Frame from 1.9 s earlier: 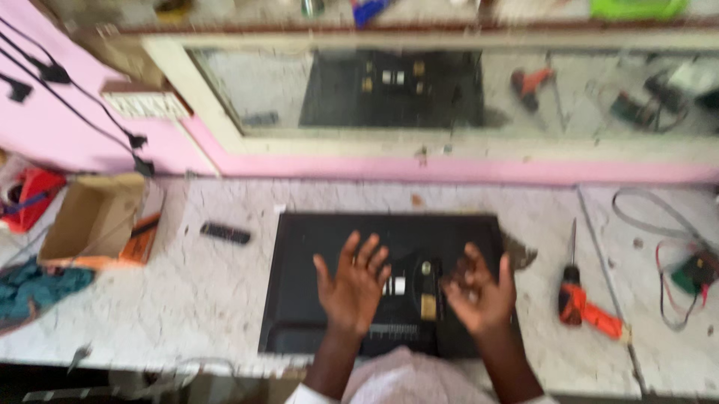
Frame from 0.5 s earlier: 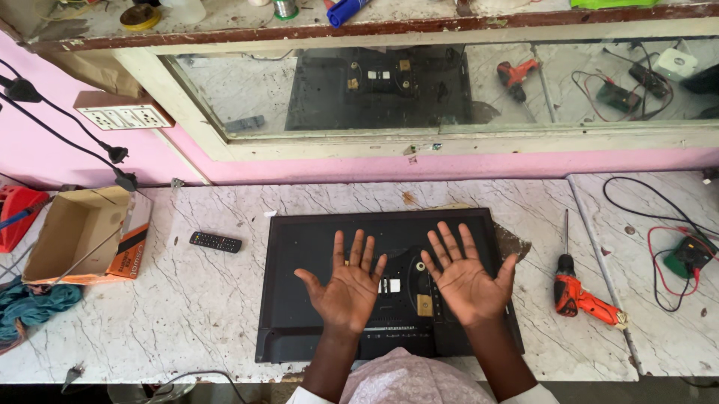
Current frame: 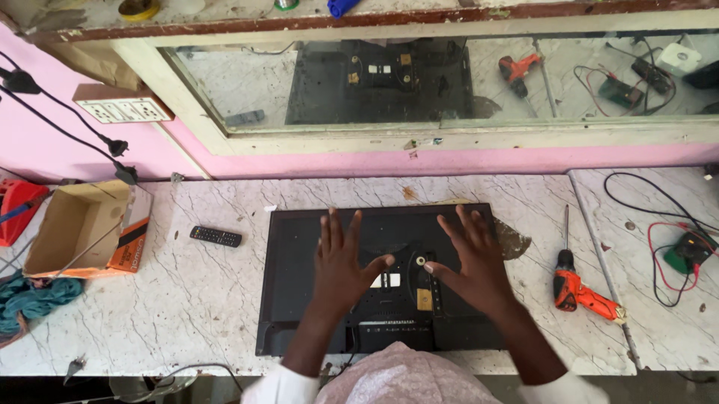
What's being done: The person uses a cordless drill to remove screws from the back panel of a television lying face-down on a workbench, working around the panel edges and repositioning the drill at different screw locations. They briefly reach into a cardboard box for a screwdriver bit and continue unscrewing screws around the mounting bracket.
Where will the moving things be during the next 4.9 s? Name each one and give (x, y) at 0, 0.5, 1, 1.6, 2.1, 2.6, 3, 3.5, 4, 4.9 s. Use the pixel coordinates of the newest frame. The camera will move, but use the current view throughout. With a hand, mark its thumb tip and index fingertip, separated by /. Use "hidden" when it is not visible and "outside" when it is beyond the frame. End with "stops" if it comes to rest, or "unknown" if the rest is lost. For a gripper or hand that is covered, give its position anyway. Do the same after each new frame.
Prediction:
orange and black cordless drill: (566, 286) (566, 286) (566, 286) (572, 280) (560, 288) (600, 339) (530, 393) (510, 396) (393, 362) (333, 346)
left hand: (391, 260)/(354, 214) (381, 264)/(351, 206) (251, 251)/(310, 195) (347, 272)/(336, 289) (363, 340)/(334, 332) (396, 315)/(407, 289) (365, 273)/(398, 303) (404, 328)/(414, 339) (343, 327)/(355, 329) (308, 320)/(330, 321)
right hand: (429, 268)/(445, 218) (435, 272)/(440, 221) (543, 233)/(480, 191) (598, 286)/(585, 237) (567, 309)/(572, 277) (553, 349)/(554, 340) (471, 402)/(471, 378) outside/(485, 394) (389, 390)/(366, 338) (323, 372)/(314, 324)

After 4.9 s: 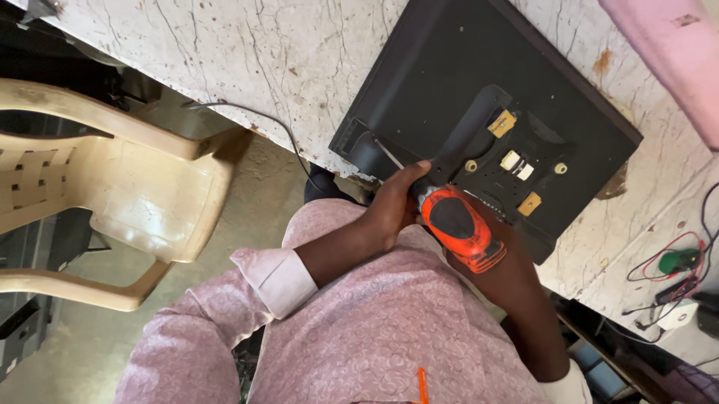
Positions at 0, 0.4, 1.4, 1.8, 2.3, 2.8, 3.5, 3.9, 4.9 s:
orange and black cordless drill: (455, 222) (464, 192) (451, 198) (453, 200) (522, 240) (508, 237) (423, 182) (425, 180) (398, 163)
left hand: (425, 163)/(441, 175) (412, 142)/(439, 177) (316, 83)/(327, 100) (326, 99)/(334, 114) (364, 135)/(367, 152) (337, 132)/(352, 143) (354, 149)/(367, 147) (350, 153)/(363, 148) (330, 129)/(344, 125)
right hand: (443, 248)/(452, 192) (444, 221)/(478, 137) (434, 228)/(447, 157) (433, 230)/(448, 159) (487, 268)/(509, 201) (471, 263)/(489, 202) (400, 207)/(425, 149) (405, 207)/(425, 148) (400, 192)/(398, 128)

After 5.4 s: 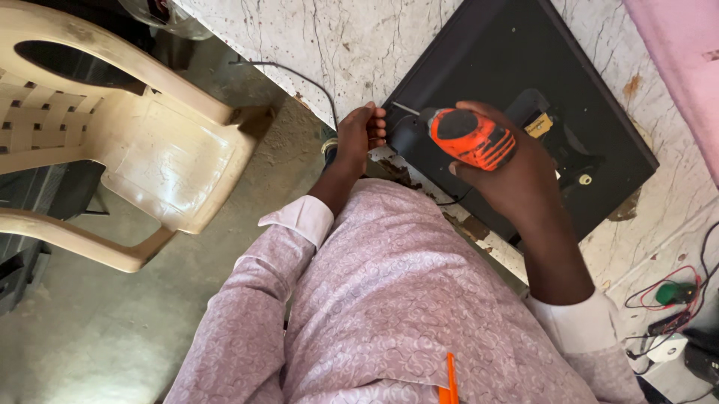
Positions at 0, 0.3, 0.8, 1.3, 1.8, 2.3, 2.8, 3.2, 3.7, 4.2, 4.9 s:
orange and black cordless drill: (467, 136) (498, 163) (517, 197) (484, 188) (461, 178) (455, 188) (437, 181) (460, 175) (510, 206) (518, 231) (564, 290)
left hand: (371, 102)/(382, 112) (371, 96)/(385, 113) (368, 99)/(385, 130) (331, 109)/(341, 119) (335, 111)/(347, 120) (335, 113)/(345, 123) (340, 110)/(351, 123) (357, 128)/(367, 119) (369, 126)/(377, 149) (390, 137)/(385, 154) (383, 190)/(385, 184)
right hand: (450, 172)/(465, 107) (467, 193)/(489, 133) (481, 224)/(499, 166) (462, 217)/(473, 159) (450, 206)/(453, 147) (437, 211)/(449, 154) (422, 198)/(430, 146) (444, 204)/(451, 145) (477, 237)/(490, 179) (485, 255)/(499, 204) (538, 309)/(551, 262)

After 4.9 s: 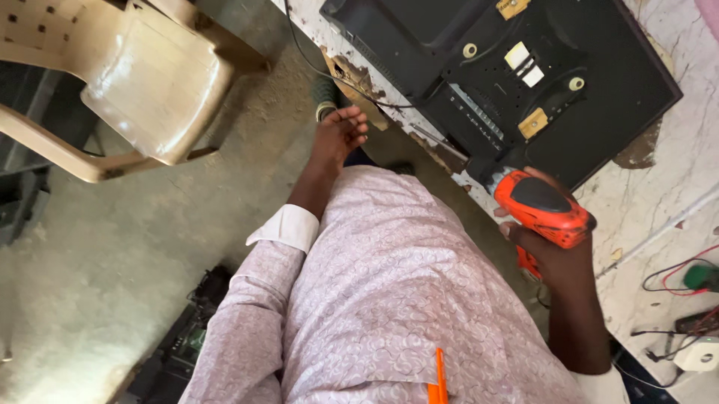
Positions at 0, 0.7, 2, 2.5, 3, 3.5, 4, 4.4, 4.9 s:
orange and black cordless drill: (539, 206) (536, 171) (575, 233) (565, 180) (547, 190) (533, 172) (540, 179) (549, 180) (584, 196)
left hand: (353, 115)/(357, 109) (368, 97)/(379, 102) (345, 192)/(342, 195) (342, 189)/(346, 191) (436, 131)/(442, 144) (561, 130)/(527, 146) (532, 115)/(537, 135) (486, 118)/(502, 110) (468, 126)/(476, 127)
right hand: (508, 233)/(526, 174) (501, 197)/(524, 137) (550, 254)/(575, 207) (560, 211)/(557, 160) (546, 216)/(546, 169) (542, 191)/(540, 164) (543, 200)/(537, 163) (550, 206)/(544, 162) (574, 228)/(578, 177)

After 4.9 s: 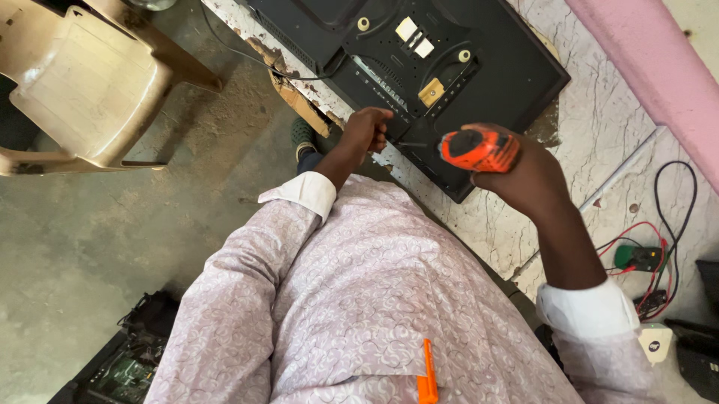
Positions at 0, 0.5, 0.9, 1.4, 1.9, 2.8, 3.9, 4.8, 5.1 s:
orange and black cordless drill: (477, 149) (536, 196) (543, 232) (547, 270) (527, 264) (510, 263) (510, 263) (513, 234) (505, 237)
left hand: (385, 108)/(394, 112) (404, 127)/(407, 160) (419, 147)/(418, 162) (403, 153)/(409, 158) (441, 185)/(449, 169) (430, 177)/(446, 162) stops
right hand: (474, 183)/(471, 132) (510, 225)/(514, 178) (510, 253)/(523, 208) (528, 288)/(545, 248) (507, 281)/(530, 244) (492, 280)/(519, 244) (491, 280)/(518, 245) (509, 252)/(519, 217) (501, 253)/(512, 220)

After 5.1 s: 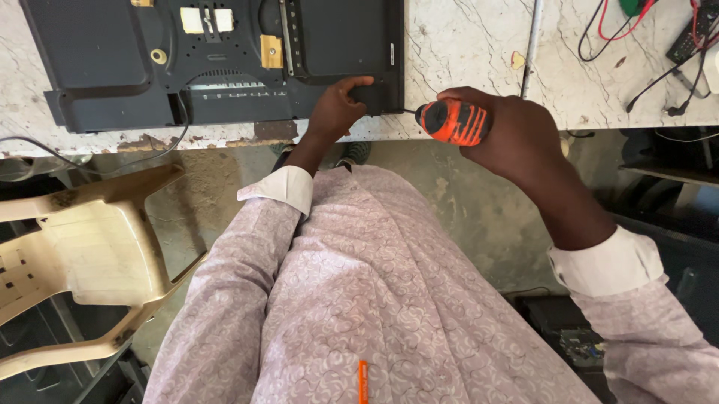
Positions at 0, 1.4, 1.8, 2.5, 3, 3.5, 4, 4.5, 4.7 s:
orange and black cordless drill: (452, 121) (473, 133) (458, 117) (460, 117) (508, 140) (527, 122) (533, 107) (511, 115) (506, 112)
left hand: (361, 109)/(368, 81) (363, 108)/(370, 81) (363, 108)/(370, 81) (366, 107)/(372, 82) (374, 114)/(377, 92) (359, 59)/(379, 94) (358, 74)/(364, 91) (367, 84)/(373, 87) (372, 89)/(378, 91)
right hand: (460, 139)/(445, 98) (474, 159)/(467, 108) (467, 143)/(451, 98) (467, 143)/(453, 97) (483, 172)/(494, 119) (498, 156)/(503, 98) (509, 145)/(508, 85) (493, 148)/(500, 93) (490, 146)/(495, 91)

